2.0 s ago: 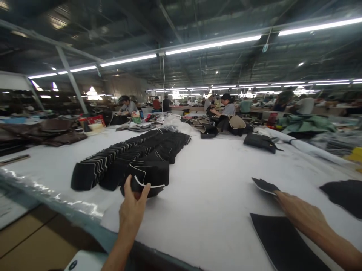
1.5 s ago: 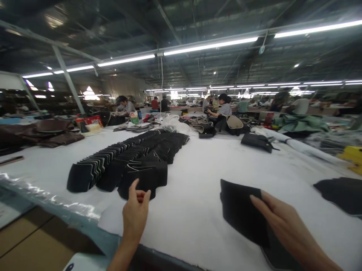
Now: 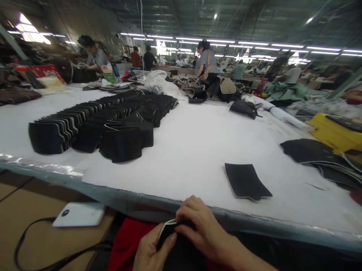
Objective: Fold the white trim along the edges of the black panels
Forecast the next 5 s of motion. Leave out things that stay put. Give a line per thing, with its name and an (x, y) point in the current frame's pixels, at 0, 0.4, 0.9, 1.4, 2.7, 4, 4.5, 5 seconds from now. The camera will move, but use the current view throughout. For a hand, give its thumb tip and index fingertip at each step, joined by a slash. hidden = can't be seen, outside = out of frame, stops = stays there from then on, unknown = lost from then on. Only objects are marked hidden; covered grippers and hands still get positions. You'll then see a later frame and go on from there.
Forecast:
black panel with white trim: (182, 250) (171, 258) (166, 262) (165, 266) (165, 269) outside outside outside
left hand: (176, 234)/(179, 226) (172, 224)/(162, 244) (167, 236)/(153, 246) (163, 240)/(154, 248) (167, 237)/(169, 244) (169, 248)/(172, 258) (168, 249)/(176, 256) (176, 253)/(173, 261)
right hand: (177, 227)/(177, 224) (170, 239)/(174, 237) (166, 236)/(171, 238) (166, 244)/(169, 243) (170, 256)/(173, 256) (179, 241)/(179, 235) (177, 259)/(178, 252) (182, 256)/(185, 249)

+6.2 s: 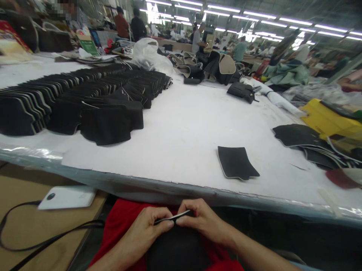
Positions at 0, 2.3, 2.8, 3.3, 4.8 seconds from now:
black panel with white trim: (176, 245) (82, 146) (96, 124) (97, 129) (97, 129)
black panel with white trim: (236, 163) hidden hidden (161, 167) (166, 220)
left hand: (176, 222)/(172, 232) (62, 143)/(56, 147) (105, 135)/(102, 132) (153, 169)/(156, 164) (164, 201)/(170, 201)

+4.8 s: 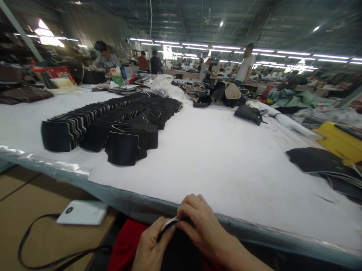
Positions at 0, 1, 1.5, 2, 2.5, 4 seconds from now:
black panel with white trim: (180, 248) hidden hidden (170, 256) (164, 260) (175, 265)
left hand: (177, 226)/(181, 226) (158, 232)/(156, 235) (167, 230)/(162, 234) (165, 226)/(168, 233) (160, 224)/(166, 229) (163, 233)/(168, 243)
right hand: (179, 221)/(179, 221) (164, 227)/(171, 235) (163, 230)/(171, 234) (175, 231)/(177, 227) (172, 261)/(177, 256) (176, 228)/(180, 232)

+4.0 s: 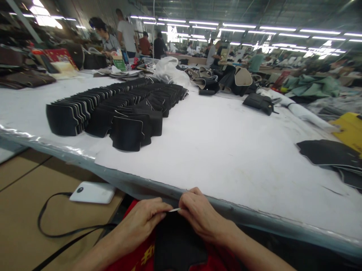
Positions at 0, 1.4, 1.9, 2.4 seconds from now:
black panel with white trim: (178, 241) (183, 236) (185, 237) (183, 233)
left hand: (168, 213)/(172, 222) (178, 208)/(178, 215) (182, 202)/(184, 211) (163, 187)/(161, 197)
right hand: (180, 209)/(183, 214) (189, 207)/(193, 214) stops

